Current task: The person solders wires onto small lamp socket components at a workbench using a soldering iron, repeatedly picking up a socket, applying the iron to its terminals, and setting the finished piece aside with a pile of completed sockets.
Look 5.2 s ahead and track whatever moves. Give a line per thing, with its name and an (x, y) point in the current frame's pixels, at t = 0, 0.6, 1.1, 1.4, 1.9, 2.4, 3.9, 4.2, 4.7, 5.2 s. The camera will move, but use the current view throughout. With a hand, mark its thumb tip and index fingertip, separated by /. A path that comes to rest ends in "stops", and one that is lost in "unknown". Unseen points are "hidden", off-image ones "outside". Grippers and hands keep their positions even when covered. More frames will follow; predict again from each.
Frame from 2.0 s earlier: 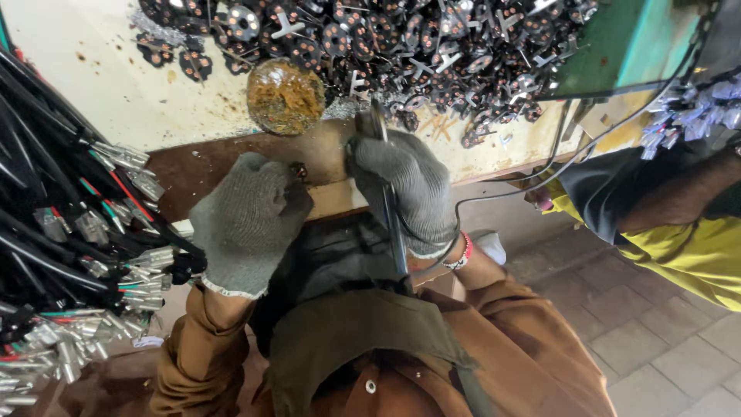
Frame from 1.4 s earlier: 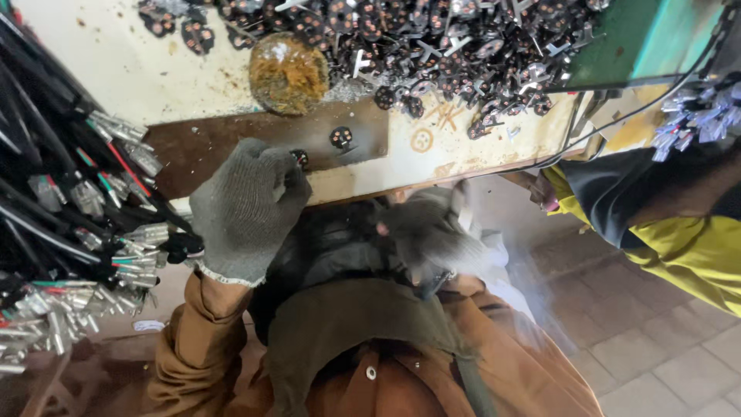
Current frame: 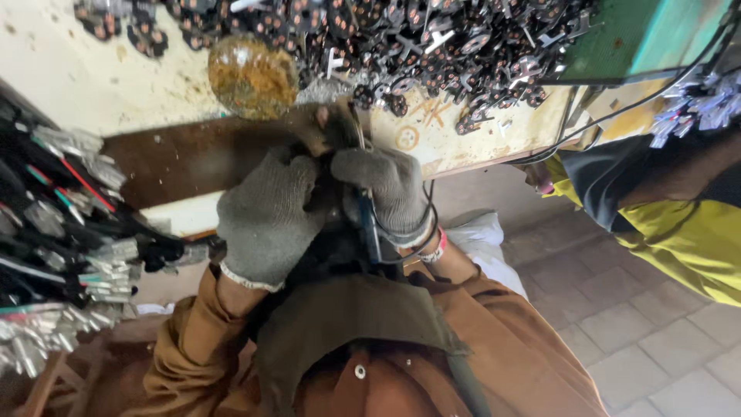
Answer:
blue-handled soldering iron: (365, 191) (419, 167) (421, 167) (418, 163) (465, 184) (388, 194) (381, 173) (394, 183) (393, 211) (382, 213)
round black lamp socket: (327, 142) (327, 142) (327, 142) (327, 142) (327, 142) (327, 142) (334, 125) (330, 137) (312, 146) (312, 148)
black cable with red and green wires: hidden hidden hidden (146, 214) (357, 222) (296, 195) (226, 123) (265, 148) hidden hidden
left hand: (329, 193)/(313, 176) (290, 222)/(291, 199) (223, 183)/(186, 146) (44, 144)/outside (307, 287)/(307, 245) (295, 208)/(294, 195) (245, 109)/(232, 110) (256, 146)/(240, 150) (296, 164)/(294, 160) (298, 162)/(297, 157)
right hand: (335, 182)/(339, 171) (384, 150)/(396, 143) (385, 146)/(419, 135) (383, 142)/(416, 131) (412, 166)/(394, 156) (349, 196)/(363, 173) (336, 151)/(362, 131) (344, 151)/(362, 132) (351, 218)/(360, 167) (353, 209)/(359, 186)

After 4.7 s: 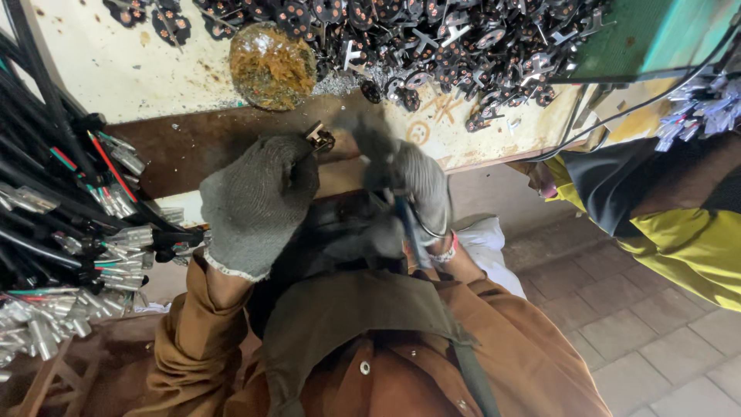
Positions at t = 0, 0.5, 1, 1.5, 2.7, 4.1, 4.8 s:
blue-handled soldering iron: (401, 206) (389, 209) (380, 212) (389, 209) (459, 202) (366, 198) (375, 197)
black cable with red and green wires: hidden hidden hidden hidden hidden (311, 141) (268, 196)
left hand: (306, 156)/(305, 153) (308, 154)/(308, 149) (319, 167)/(314, 158) (319, 163)/(313, 157) (306, 160)/(300, 155) (316, 161)/(308, 144) (170, 190)/(142, 201)
right hand: (359, 213)/(369, 162) (360, 205)/(366, 182) (351, 210)/(356, 187) (355, 197)/(365, 181) (440, 184)/(414, 169) (334, 194)/(348, 174) (328, 176)/(335, 160)

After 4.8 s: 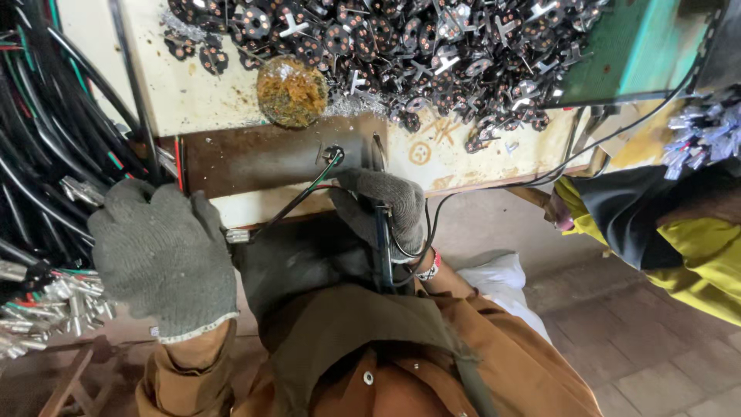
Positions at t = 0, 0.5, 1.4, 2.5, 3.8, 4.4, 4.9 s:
blue-handled soldering iron: (382, 214) (421, 204) (388, 236) (410, 209) (381, 203) (393, 226) (388, 232)
round black lamp socket: (333, 154) (368, 159) hidden hidden hidden hidden hidden
round black lamp socket: hidden hidden hidden (355, 166) (335, 161) (330, 166) (330, 166)
black cable with red and green wires: (284, 211) (305, 216) hidden hidden hidden hidden hidden
black cable with red and green wires: hidden (90, 204) (317, 203) (244, 90) hidden hidden hidden
left hand: (198, 201)/(173, 209) (146, 245)/(118, 236) (310, 205)/(313, 196) (268, 126)/(258, 116) (326, 181)/(318, 167) (324, 176)/(318, 169) (327, 184)/(323, 178)
right hand: (339, 194)/(346, 179) (376, 190)/(391, 187) (337, 211)/(343, 206) (371, 188)/(375, 163) (335, 187)/(358, 165) (365, 217)/(370, 202) (362, 235)/(366, 209)

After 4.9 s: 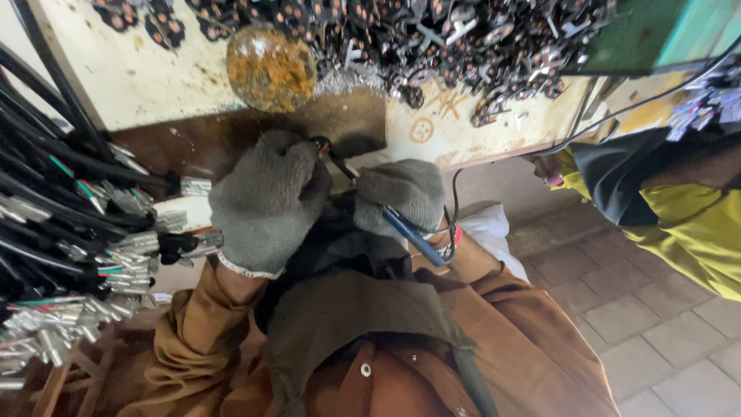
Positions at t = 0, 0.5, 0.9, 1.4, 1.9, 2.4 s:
blue-handled soldering iron: (384, 210) (384, 202) (386, 203) (381, 205) (472, 208) (390, 110)
round black lamp socket: (320, 145) (319, 142) (320, 145) (320, 143) (313, 146) (296, 147)
left hand: (317, 164)/(313, 159) (315, 160)/(309, 151) (316, 165)/(314, 153) (315, 159)/(311, 151) (309, 164)/(304, 150) (289, 159)/(288, 151)
right hand: (357, 213)/(360, 187) (360, 191)/(364, 178) (358, 199)/(362, 177) (348, 200)/(360, 179) (417, 175)/(422, 175) (335, 76)/(377, 55)

